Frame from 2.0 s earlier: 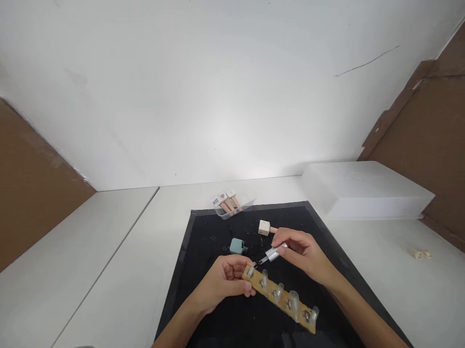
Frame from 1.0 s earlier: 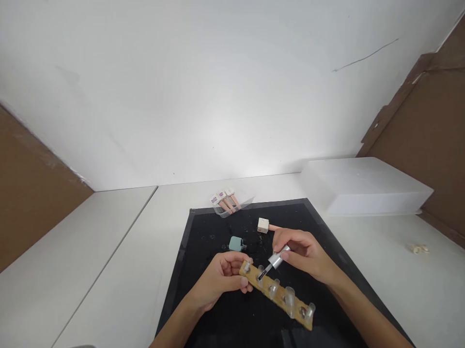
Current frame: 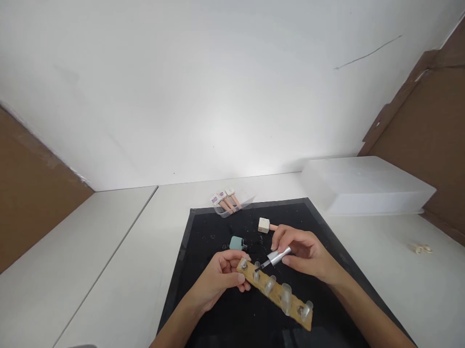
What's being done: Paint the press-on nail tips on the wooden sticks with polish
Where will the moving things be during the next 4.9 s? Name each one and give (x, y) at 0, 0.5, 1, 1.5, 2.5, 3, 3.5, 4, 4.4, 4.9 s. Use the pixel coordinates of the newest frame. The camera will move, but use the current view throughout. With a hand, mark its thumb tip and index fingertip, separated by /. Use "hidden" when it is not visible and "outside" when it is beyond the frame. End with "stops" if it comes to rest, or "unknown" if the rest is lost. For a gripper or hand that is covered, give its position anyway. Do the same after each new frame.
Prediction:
wooden stand with clear nail tips: (275, 294) (274, 294) (275, 286) (274, 286) (271, 282) (269, 284) (270, 288) (273, 294) stops
silver nail polish brush cap: (278, 256) (279, 247) (271, 258) (273, 249) (269, 256) (267, 253) (266, 252) stops
right hand: (281, 257)/(280, 259) (282, 249)/(281, 243) (272, 257)/(269, 251) (273, 247)/(273, 244) (271, 252)/(269, 247) (268, 247)/(262, 241) (268, 249)/(265, 244) (268, 245)/(267, 243) stops

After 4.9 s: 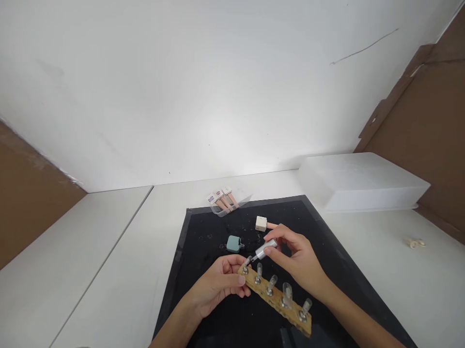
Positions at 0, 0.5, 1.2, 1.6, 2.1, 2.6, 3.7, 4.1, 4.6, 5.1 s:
silver nail polish brush cap: (265, 249) (266, 249) (267, 250) (268, 248) (268, 241) (266, 245) (267, 249) (271, 260) (270, 262) (268, 262)
right hand: (267, 244)/(267, 243) (267, 246)/(265, 243) (268, 243)/(265, 242) (269, 241)/(267, 241) (269, 237)/(267, 236) (266, 242)/(264, 240) (265, 243)/(266, 246) (266, 251)/(269, 254) (267, 255)/(268, 257) (266, 255)/(269, 258)

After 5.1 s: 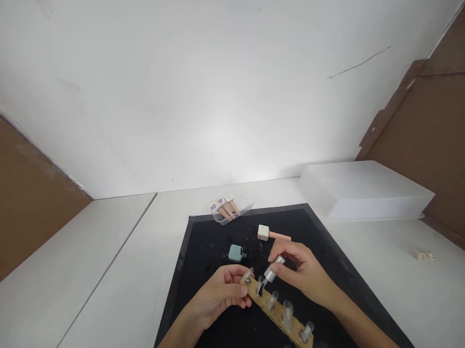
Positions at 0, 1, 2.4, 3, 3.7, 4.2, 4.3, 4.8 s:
wooden stand with clear nail tips: (275, 311) (274, 318) (268, 317) (266, 311) stops
silver nail polish brush cap: (272, 271) (273, 273) (273, 274) (275, 262) (276, 259) (277, 257) (274, 264) (273, 258)
right hand: (270, 263)/(273, 266) (265, 265)/(272, 271) (268, 269)/(275, 273) (271, 257)/(277, 264) (274, 254)/(278, 259) (274, 251)/(277, 257) (271, 257)/(273, 259) (270, 253)/(274, 258)

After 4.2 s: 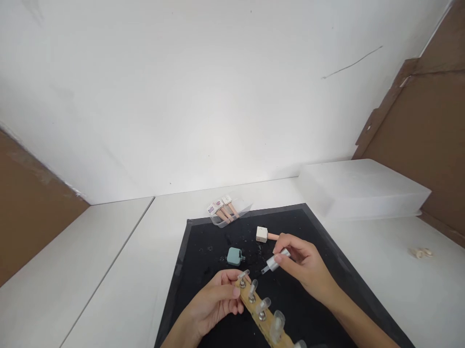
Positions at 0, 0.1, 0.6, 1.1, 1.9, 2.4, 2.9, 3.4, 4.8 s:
wooden stand with clear nail tips: (265, 320) (265, 319) (264, 317) (260, 311) (261, 310) (262, 309) (264, 308) (268, 315) (273, 329)
silver nail polish brush cap: (276, 260) (272, 267) (272, 261) (276, 261) (273, 264) (276, 257) (272, 258) (271, 273) (263, 259)
left hand: (244, 293)/(249, 286) (244, 293)/(249, 286) (244, 291)/(249, 285) (242, 286)/(247, 278) (242, 283)/(246, 274) (242, 283)/(245, 274) (244, 284)/(249, 276) (247, 292)/(251, 281) (254, 315)/(257, 291)
right hand: (273, 254)/(275, 260) (270, 260)/(271, 262) (269, 256)/(272, 261) (273, 258)/(277, 264) (271, 258)/(274, 264) (273, 251)/(276, 259) (269, 254)/(273, 262) (266, 266)/(269, 270) (264, 259)/(266, 262)

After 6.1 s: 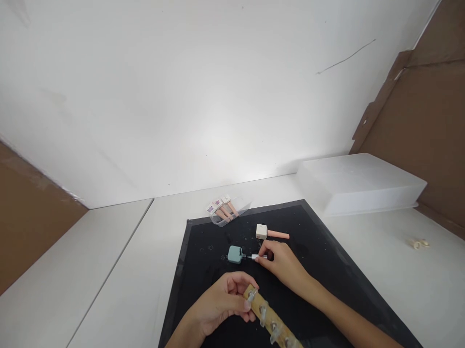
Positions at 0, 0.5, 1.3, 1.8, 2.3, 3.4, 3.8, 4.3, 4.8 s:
wooden stand with clear nail tips: (274, 325) (273, 323) (273, 322) (272, 323) (269, 320) (267, 332) (265, 328) (265, 325) (264, 306)
silver nail polish brush cap: (259, 257) (259, 257) (258, 257) (258, 258) (262, 247) (263, 249) (259, 256) (249, 257) (261, 241)
left hand: (255, 310)/(258, 289) (254, 309)/(255, 287) (254, 310)/(256, 288) (252, 308)/(255, 287) (249, 303)/(250, 286) (250, 311)/(255, 294) (245, 304)/(250, 289) (245, 302)/(250, 286) (242, 287)/(244, 274)
right hand: (259, 257)/(260, 260) (260, 257)/(260, 261) (259, 258)/(259, 260) (259, 256)/(259, 260) (262, 247)/(265, 250) (264, 250)/(263, 252) (258, 256)/(257, 258) (251, 259)/(247, 261) (260, 239)/(260, 238)

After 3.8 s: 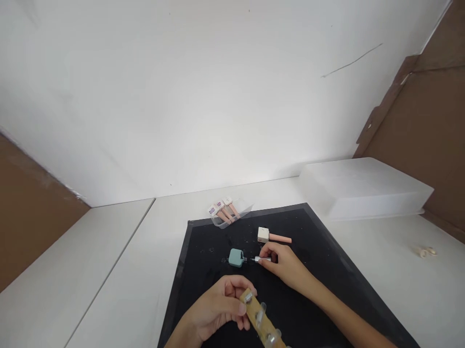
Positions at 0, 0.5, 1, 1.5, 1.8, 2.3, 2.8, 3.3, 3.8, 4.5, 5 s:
wooden stand with clear nail tips: (270, 336) (270, 334) (269, 314) (264, 293) (265, 293) (264, 294) (265, 295) (265, 293) (265, 296) (262, 296) (260, 293)
silver nail polish brush cap: (262, 260) (252, 261) (265, 245) (274, 259) (273, 260) (276, 257) (275, 259) (275, 269) (275, 271) (271, 264) (272, 262)
left hand: (249, 311)/(254, 294) (249, 309)/(254, 292) (246, 292)/(248, 279) (243, 278)/(243, 267) (240, 277)/(241, 266) (239, 277)/(239, 266) (240, 277)/(241, 266) (246, 281)/(245, 270) (246, 283)/(246, 272) (240, 273)/(242, 267) (237, 271)/(237, 265)
right hand: (261, 260)/(261, 262) (254, 263)/(250, 265) (264, 243)/(264, 242) (276, 260)/(276, 253) (275, 259)/(275, 253) (279, 256)/(279, 250) (277, 259)/(278, 255) (276, 266)/(274, 264) (276, 266)/(275, 265) (278, 263)/(281, 264) (280, 263)/(286, 264)

